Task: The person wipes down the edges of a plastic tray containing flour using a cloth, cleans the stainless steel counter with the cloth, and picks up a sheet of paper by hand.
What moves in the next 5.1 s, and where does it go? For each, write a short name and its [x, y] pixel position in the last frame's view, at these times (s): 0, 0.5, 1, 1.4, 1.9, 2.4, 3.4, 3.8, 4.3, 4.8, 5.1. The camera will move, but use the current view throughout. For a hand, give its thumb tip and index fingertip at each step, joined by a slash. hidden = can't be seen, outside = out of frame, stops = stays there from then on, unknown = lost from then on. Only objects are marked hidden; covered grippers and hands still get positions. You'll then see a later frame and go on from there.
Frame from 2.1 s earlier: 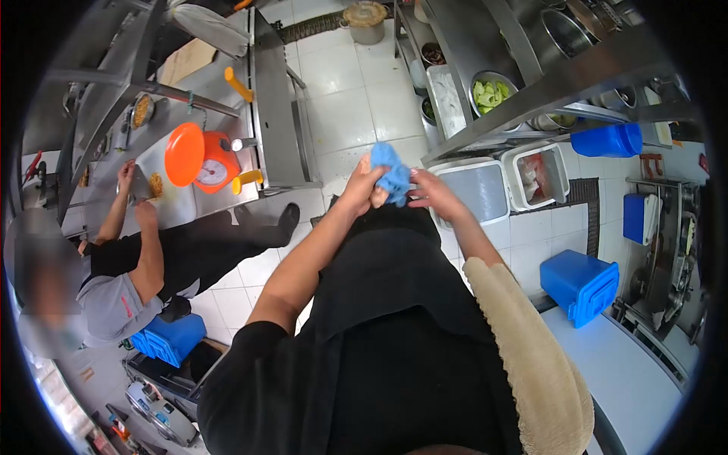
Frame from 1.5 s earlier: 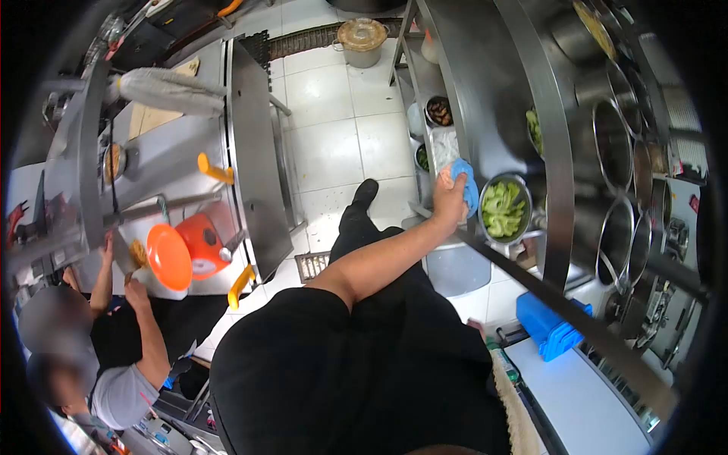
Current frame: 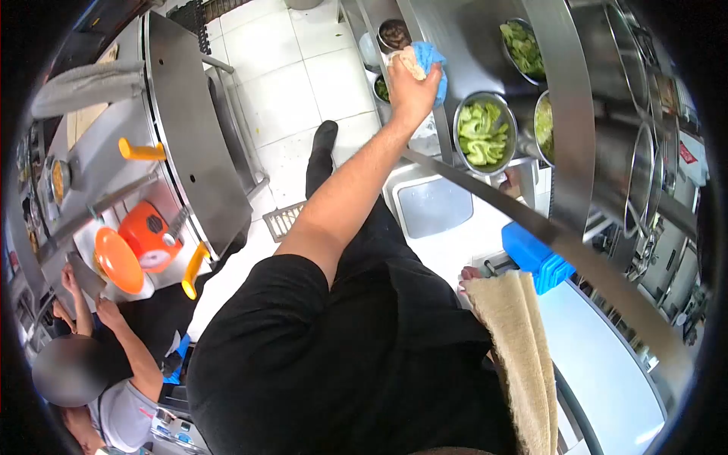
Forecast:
blue cloth: [431, 68] [384, 163] [297, 155] [300, 137] [277, 141] [196, 138] [154, 9] [133, 31] [118, 54] [114, 49] [105, 53]
peach cloth: [411, 63] [363, 159] [276, 153] [279, 130] [251, 145] [169, 153] [131, 25] [119, 47] [113, 67] [112, 58] [103, 60]
clear plastic tray of flour: [424, 131] [424, 131] [424, 131] [401, 46] [367, 26] outside hidden hidden hidden [71, 66] [74, 84]
left hand: [435, 66]/[413, 56] [381, 159]/[372, 145] [291, 145]/[285, 141] [296, 123]/[292, 121] [265, 131]/[263, 128] [178, 134]/[180, 128] [146, 13]/[129, 20] [135, 31]/[119, 45] [122, 52]/[104, 80] [120, 45]/[104, 71] [116, 41]/[100, 66]
right hand: [467, 269]/[466, 268] [399, 204]/[399, 204] [420, 108]/[394, 104] [414, 113]/[404, 104] [395, 100]/[375, 101] [314, 63]/[304, 72] outside outside unknown

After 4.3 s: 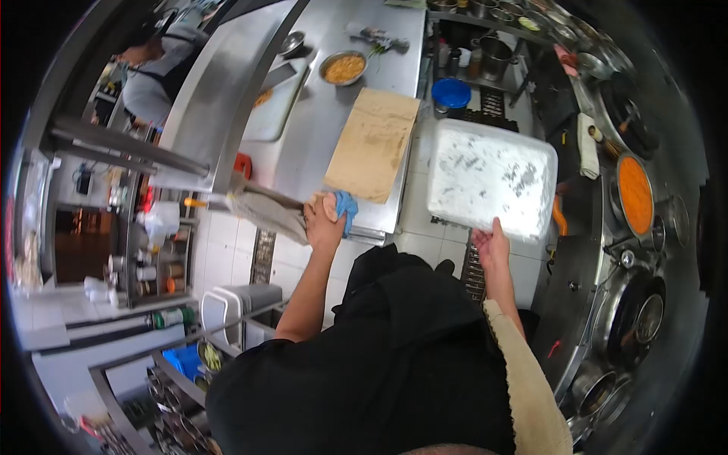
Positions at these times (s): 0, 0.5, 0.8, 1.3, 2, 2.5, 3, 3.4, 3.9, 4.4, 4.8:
blue cloth: [346, 209] [338, 216] [337, 208] [339, 206] [341, 208] [328, 202] [307, 174] [373, 139] [510, 154] [516, 174] [522, 188]
peach cloth: [328, 206] [319, 217] [317, 212] [321, 209] [321, 201] [308, 192] [308, 192] [314, 194] [320, 196] [345, 219] [282, 159]
clear plastic tray of flour: [491, 180] [389, 147] [374, 144] stops
left hand: [341, 215]/[320, 196] [337, 222]/[306, 210] [338, 222]/[307, 211] [341, 220]/[307, 207] [339, 218]/[319, 210] [315, 200]/[310, 196] [276, 164]/[272, 160] [353, 161]/[333, 138] [334, 209]/[324, 197] [342, 216]/[334, 202] [282, 146]/[274, 147]
right hand: [496, 217]/[484, 219] [414, 163]/[412, 181] [401, 153]/[402, 172] [423, 165]/[423, 183] [453, 175]/[451, 179] [444, 175]/[442, 180] [408, 174]/[404, 171] [383, 150]/[361, 125] [514, 138]/[506, 124] [526, 165]/[513, 148] [532, 177]/[522, 162]

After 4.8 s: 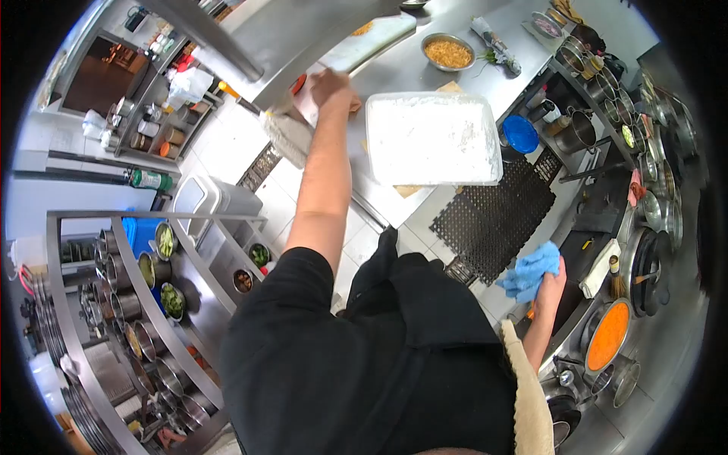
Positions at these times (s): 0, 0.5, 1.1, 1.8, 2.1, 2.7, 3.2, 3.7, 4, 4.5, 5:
blue cloth: [530, 272] [535, 284] [477, 210] [474, 178] [469, 181] [473, 177] [502, 232] [536, 253] [540, 263] [534, 211] [506, 213]
peach cloth: [339, 100] [328, 106] [350, 133] [334, 104] [339, 131] [392, 223] [367, 131] [344, 105] stops
left hand: [346, 88]/[338, 83] [345, 100]/[334, 96] [354, 136]/[344, 123] [347, 98]/[336, 89] [350, 129]/[345, 121] [403, 224]/[391, 213] [378, 131]/[363, 119] [513, 233]/[538, 198] [537, 253]/[542, 236] [555, 194]/[556, 180] [562, 202]/[546, 188]
right hand: [545, 270]/[546, 252] [548, 285]/[550, 269] [499, 194]/[480, 191] [483, 152]/[481, 152] [482, 151]/[480, 151] [483, 148]/[479, 146] [515, 213]/[510, 210] [532, 263]/[533, 262] [556, 258]/[556, 249] [561, 216]/[571, 194] [508, 215]/[506, 204]

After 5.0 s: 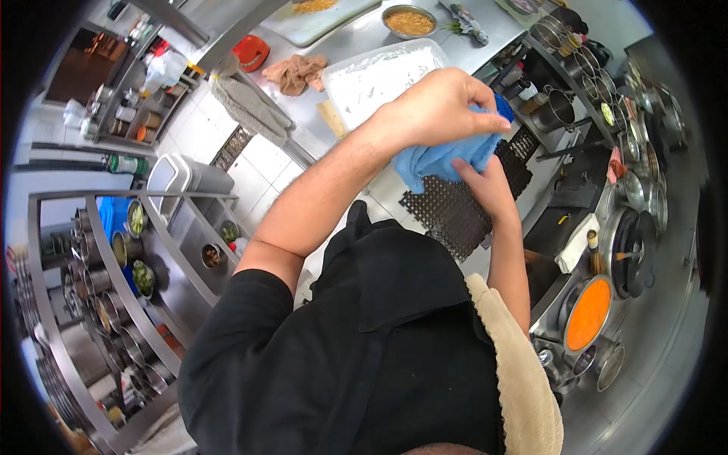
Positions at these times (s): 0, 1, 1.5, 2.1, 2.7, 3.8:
blue cloth: [446, 154] [521, 78] [423, 34] [367, 64] [429, 94] [439, 79]
clear plastic tray of flour: [384, 89] [395, 93] [390, 98] [389, 121] [389, 121] [382, 124]
left hand: [504, 130]/[486, 120] [344, 109]/[326, 112] [333, 105]/[326, 105] [318, 110]/[316, 111] [318, 112]/[317, 114] [392, 81]/[389, 79]
right hand: [454, 161]/[454, 152] [511, 67]/[509, 69] [415, 36]/[410, 33] [354, 59]/[340, 66] [437, 86]/[425, 92] [437, 71]/[420, 78]

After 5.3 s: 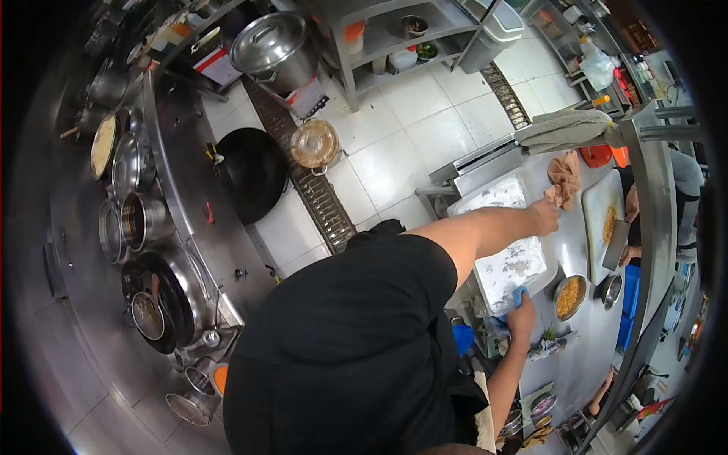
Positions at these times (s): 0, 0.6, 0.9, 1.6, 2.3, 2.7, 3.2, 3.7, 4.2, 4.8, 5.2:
blue cloth: [512, 307] [540, 304] [549, 305] [522, 297] [535, 298] [509, 305] [542, 298] [508, 291] [534, 311] [562, 308] [454, 149]
clear plastic tray of flour: [502, 241] [493, 237] [494, 234] [498, 236] [490, 236] [488, 242] [493, 241] [495, 247] [509, 237] [512, 229] [514, 226]
left hand: [543, 233]/[546, 227] [538, 227]/[538, 220] [542, 218]/[540, 202] [538, 212]/[534, 201] [511, 191]/[511, 188] [507, 192]/[509, 186] [506, 205]/[509, 204] [496, 210]/[495, 203] [503, 211]/[505, 207] [519, 182]/[513, 183] [448, 109]/[475, 117]
right hand: [517, 307]/[523, 292] [548, 307]/[556, 290] [555, 307]/[562, 288] [527, 306]/[523, 295] [539, 299]/[543, 284] [521, 301]/[529, 290] [550, 294]/[557, 283] [507, 302]/[510, 291] [538, 304]/[541, 295] [575, 296]/[572, 300] [469, 141]/[455, 138]

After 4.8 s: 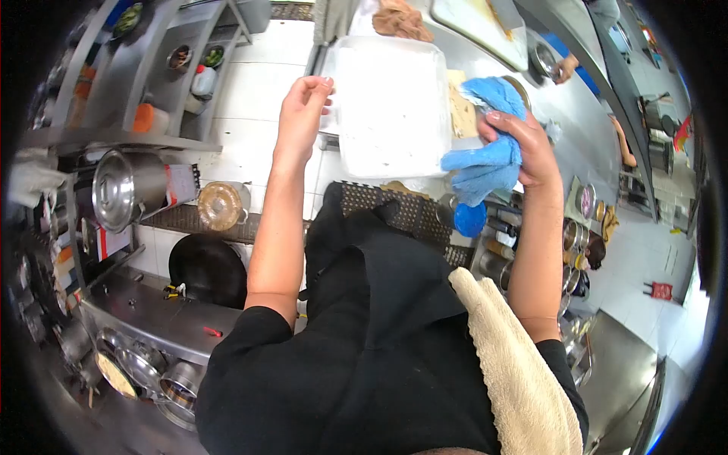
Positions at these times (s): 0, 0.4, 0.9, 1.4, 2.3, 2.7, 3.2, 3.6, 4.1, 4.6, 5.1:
blue cloth: [487, 139] [219, 153] [190, 159] [197, 175] [491, 130] [442, 55] [452, 76] [440, 81] [443, 134] [439, 155] [456, 149]
left hand: [326, 82]/[327, 86] [181, 139]/[210, 107] [158, 150]/[172, 143] [154, 123]/[176, 108] [450, 168]/[452, 142] [344, 81]/[331, 68] [340, 84]/[331, 63] [338, 84]/[327, 64] [342, 85]/[331, 64] [333, 83]/[328, 63] [338, 105]/[305, 96]
right hand: [488, 115]/[490, 121] [208, 143]/[212, 144] [189, 155]/[188, 133] [237, 194]/[226, 145] [484, 118]/[491, 103] [457, 56]/[436, 51] [459, 67]/[438, 57] [449, 83]/[444, 80] [451, 129]/[436, 122] [451, 161]/[443, 153] [459, 148]/[449, 133]

